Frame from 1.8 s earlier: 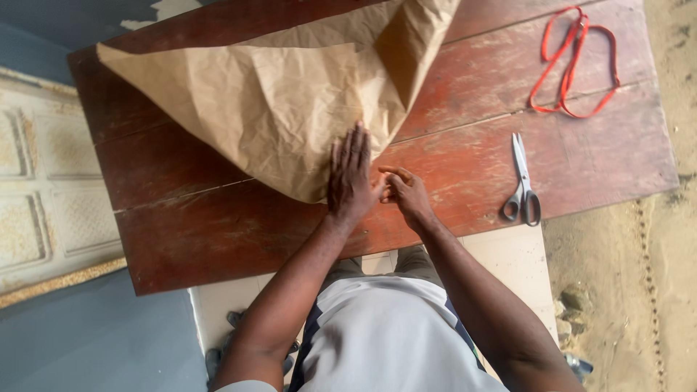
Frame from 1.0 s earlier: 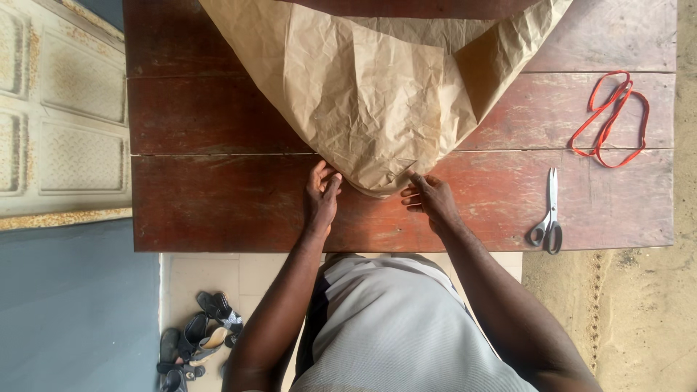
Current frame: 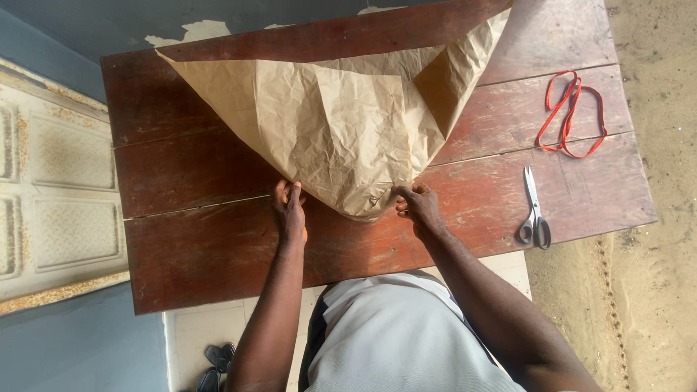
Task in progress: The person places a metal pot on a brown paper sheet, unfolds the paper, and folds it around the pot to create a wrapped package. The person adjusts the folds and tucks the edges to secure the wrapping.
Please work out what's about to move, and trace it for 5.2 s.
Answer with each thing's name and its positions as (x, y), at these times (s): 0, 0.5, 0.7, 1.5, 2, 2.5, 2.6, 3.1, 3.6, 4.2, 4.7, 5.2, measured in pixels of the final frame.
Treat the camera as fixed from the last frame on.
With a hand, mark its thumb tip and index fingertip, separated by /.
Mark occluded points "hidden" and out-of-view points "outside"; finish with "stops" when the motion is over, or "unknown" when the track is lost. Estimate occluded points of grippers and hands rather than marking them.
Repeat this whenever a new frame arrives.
brown paper-wrapped pot package: (348, 128) (356, 120) (351, 122) (356, 128) (346, 143) (339, 146) (342, 147) (351, 144) (343, 146) (334, 157) (367, 164) (388, 162)
left hand: (296, 183)/(288, 177) (364, 187)/(359, 153) (369, 174)/(362, 145) (353, 169)/(338, 149) (326, 211)/(325, 209) (314, 209)/(298, 205) (307, 205)/(285, 205) (286, 171)/(272, 176) (302, 226)/(287, 222) (292, 226)/(280, 223) (282, 152)/(274, 151) (307, 116)/(287, 110)
right hand: (395, 186)/(401, 193) (380, 201)/(374, 217) (382, 195)/(372, 212) (410, 184)/(403, 202) (432, 156)/(411, 156) (418, 178)/(402, 177) (413, 190)/(393, 186) (382, 223)/(365, 236) (400, 87)/(392, 105) (372, 115)/(374, 133) (420, 155)/(393, 158) (427, 177)/(401, 178)

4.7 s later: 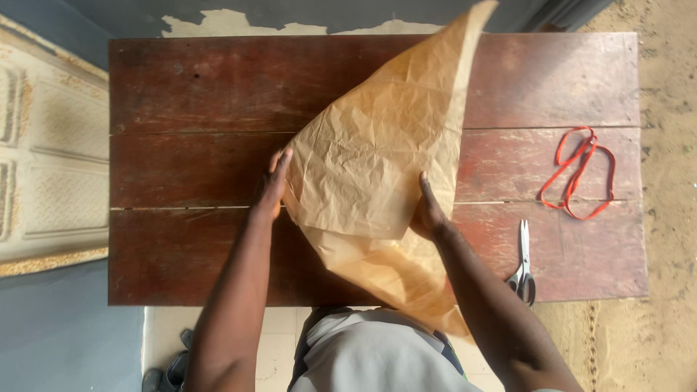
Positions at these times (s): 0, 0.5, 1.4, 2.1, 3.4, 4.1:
brown paper-wrapped pot package: (370, 176) (391, 177) (395, 163) (372, 170) stops
left hand: (288, 153)/(280, 150) (317, 121)/(298, 112) (355, 86)/(335, 76) (347, 234)/(341, 214) (368, 199)/(369, 180) (365, 199)/(358, 182)
right hand: (424, 175)/(397, 173) (428, 196)/(401, 194) (398, 183)/(371, 181) (381, 239)/(368, 243) (382, 185)/(378, 174) (368, 191)/(359, 175)

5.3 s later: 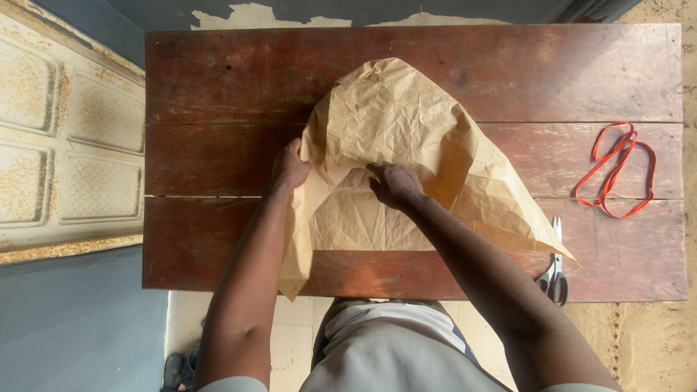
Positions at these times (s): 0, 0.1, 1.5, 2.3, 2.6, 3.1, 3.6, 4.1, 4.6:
brown paper-wrapped pot package: (394, 152) (400, 154) (409, 145) (408, 146) (406, 145) (412, 153) (410, 152) (405, 149) (406, 146)
left hand: (312, 162)/(298, 136) (320, 165)/(307, 141) (361, 181)/(345, 147) (336, 163)/(325, 151) (354, 165)/(342, 149) (360, 154)/(351, 168) (368, 156)/(360, 167) (371, 184)/(367, 170) (383, 210)/(380, 182)
right hand: (371, 179)/(367, 163) (370, 180)/(368, 165) (357, 179)/(347, 154) (359, 176)/(346, 149) (358, 172)/(348, 154) (378, 184)/(367, 164) (389, 169)/(382, 169) (401, 172)/(397, 168) (410, 169)/(407, 170)

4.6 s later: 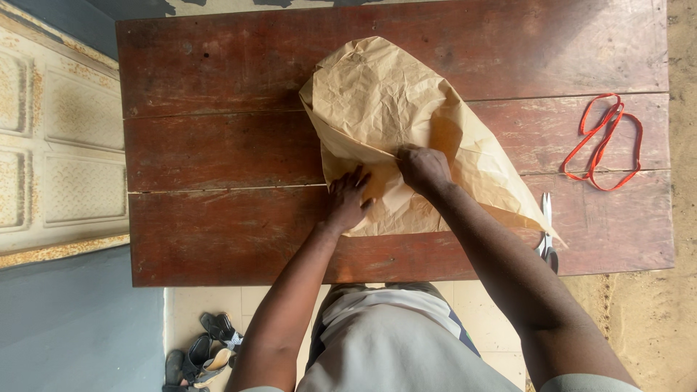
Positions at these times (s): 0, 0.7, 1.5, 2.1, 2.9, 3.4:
left hand: (375, 200)/(370, 171) (376, 210)/(378, 167) (391, 148)/(398, 136) (399, 143)/(394, 144) (397, 141)/(395, 142) (398, 139)/(398, 139)
right hand: (400, 157)/(396, 158) (414, 153)/(400, 146) (434, 164)/(437, 170) (460, 140)/(505, 101) (464, 170)/(468, 162) (409, 168)/(410, 148)

